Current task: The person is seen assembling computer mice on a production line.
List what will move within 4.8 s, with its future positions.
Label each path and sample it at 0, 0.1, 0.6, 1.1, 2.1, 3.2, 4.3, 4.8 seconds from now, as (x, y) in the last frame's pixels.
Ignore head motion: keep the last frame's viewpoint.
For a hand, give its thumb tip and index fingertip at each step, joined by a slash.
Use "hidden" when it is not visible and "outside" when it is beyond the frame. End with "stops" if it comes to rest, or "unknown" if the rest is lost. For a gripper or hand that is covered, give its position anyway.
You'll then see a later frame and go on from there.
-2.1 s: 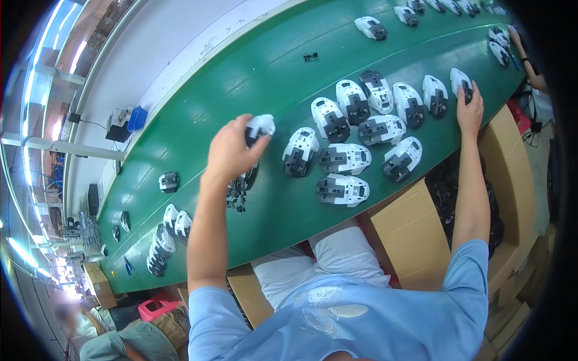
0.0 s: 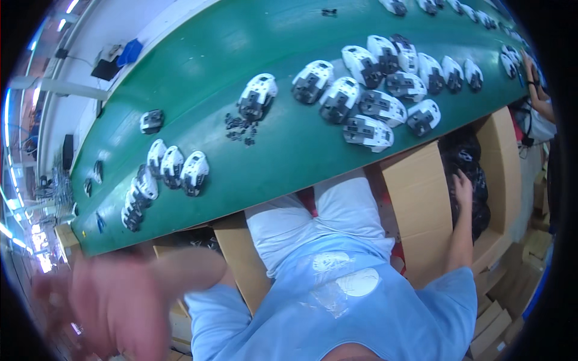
white and black mouse shell: (257, 97) (257, 97) (246, 87) (277, 176) (290, 187) (294, 186) (294, 188) (298, 189)
black mouse side panel: hidden hidden (450, 147) (298, 181) (304, 181) (298, 172) (319, 171) (313, 172)
right hand: (454, 176)/(456, 171) (472, 180)/(471, 177) (458, 146)/(454, 120) (300, 170)/(298, 157) (298, 190)/(298, 155) (309, 192)/(300, 184) (334, 175)/(328, 158) (328, 183)/(322, 174)

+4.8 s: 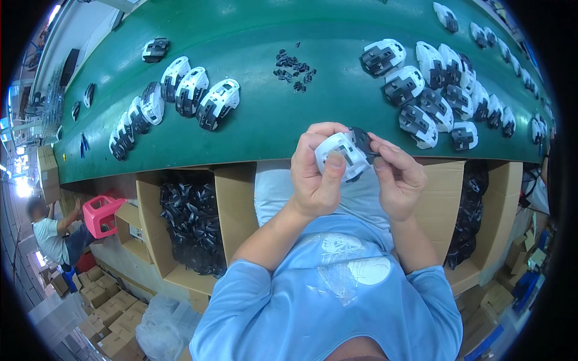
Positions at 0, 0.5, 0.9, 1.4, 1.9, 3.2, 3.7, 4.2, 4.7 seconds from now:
white and black mouse shell: (341, 156) (341, 162) (334, 161) (339, 168) (334, 159) (315, 168) (306, 175) (320, 189) (320, 197)
black mouse side panel: (363, 143) (365, 157) (372, 143) (392, 164) (355, 144) (337, 145) (325, 147) (335, 160) (338, 165)
left hand: (334, 153)/(336, 144) (337, 154)/(341, 150) (314, 132)/(331, 131) (333, 126)/(353, 130) (337, 153)/(333, 147) (298, 160)/(321, 134) (295, 180)/(311, 145) (338, 220)/(333, 158) (334, 223)/(333, 163)
right hand: (374, 159)/(375, 148) (365, 174)/(365, 157) (378, 163)/(377, 136) (384, 165)/(386, 162) (356, 169)/(369, 151) (323, 199)/(339, 140) (322, 198)/(338, 146) (338, 201)/(349, 153) (336, 209)/(348, 162)

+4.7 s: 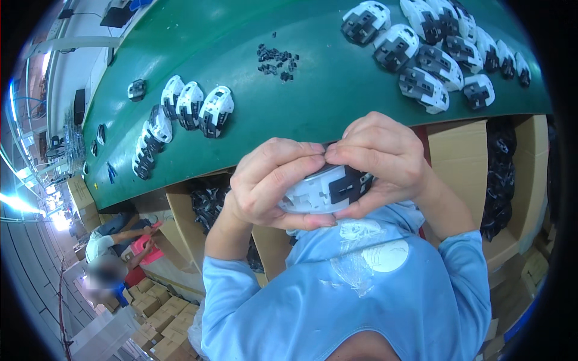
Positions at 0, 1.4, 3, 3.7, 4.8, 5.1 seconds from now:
white and black mouse shell: (325, 188) (341, 91) (327, 143) (294, 140) (302, 136) (301, 134)
black mouse side panel: hidden hidden (316, 116) (303, 114) (313, 139) (310, 127)
left hand: (335, 215)/(319, 155) (218, 193)/(215, 194) (288, 154)/(284, 102) (239, 164)/(287, 109) (245, 151)/(292, 115) (248, 140)/(288, 109)
right hand: (337, 200)/(335, 151) (375, 98)/(379, 60) (344, 111)/(338, 105) (326, 131)/(322, 112) (340, 148)/(330, 124) (342, 145)/(328, 120)

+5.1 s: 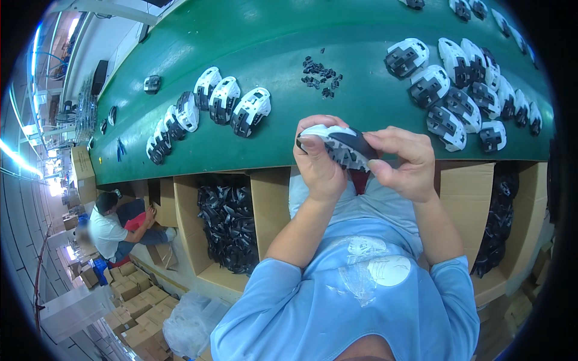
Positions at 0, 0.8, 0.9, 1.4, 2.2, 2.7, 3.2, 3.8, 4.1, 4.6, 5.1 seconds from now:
white and black mouse shell: (336, 147) (342, 146) (346, 133) (338, 154) (292, 79) (245, 16) stops
black mouse side panel: (354, 143) (356, 128) (361, 131) (350, 177) (306, 96) hidden hidden (247, 22) stops
white and black mouse shell: (413, 3) (413, 3) (413, 3) (413, 3) (413, 3) (413, 3) outside (385, 108) (429, 144) (388, 142) (381, 148)
black mouse side panel: hidden hidden hidden hidden hidden hidden hidden (508, 196) (475, 166) (400, 139) (438, 130)
left hand: (294, 143)/(331, 122) (303, 154)/(335, 109) (331, 157)/(333, 104) (341, 180)/(319, 112) (276, 59)/(276, 39) outside outside (309, 61)/(332, 69) (385, 104)/(397, 109) (374, 119)/(383, 121) (366, 110)/(377, 117)
right hand: (373, 165)/(367, 139) (362, 141)/(367, 118) (370, 139)/(372, 124) (350, 191)/(365, 116) (349, 158)/(367, 85) (431, 193)/(435, 175) (501, 193)/(502, 190) (510, 191)/(509, 189) (488, 154)/(483, 136) (391, 163)/(401, 136) (429, 148)/(426, 133)

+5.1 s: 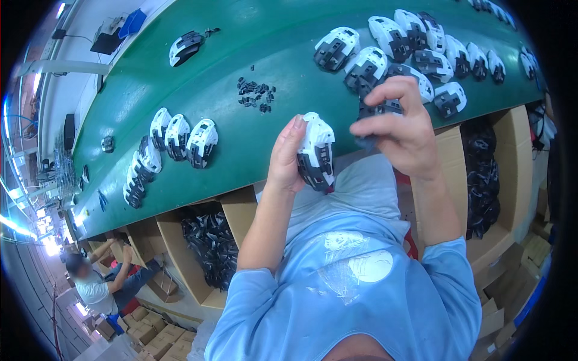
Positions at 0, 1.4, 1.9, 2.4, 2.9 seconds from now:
white and black mouse shell: (315, 152) (304, 146) (305, 155) stops
black mouse side panel: (375, 116) (323, 131) (332, 127) (319, 133) (307, 139)
left hand: (300, 116)/(315, 119) (279, 129)/(292, 117) (292, 151)/(301, 118) (296, 156)/(301, 117) (287, 151)/(296, 115)
right hand: (370, 136)/(361, 123) (343, 159)/(356, 152) (351, 137)/(349, 126) (344, 150)/(337, 134) (329, 176)/(324, 145)

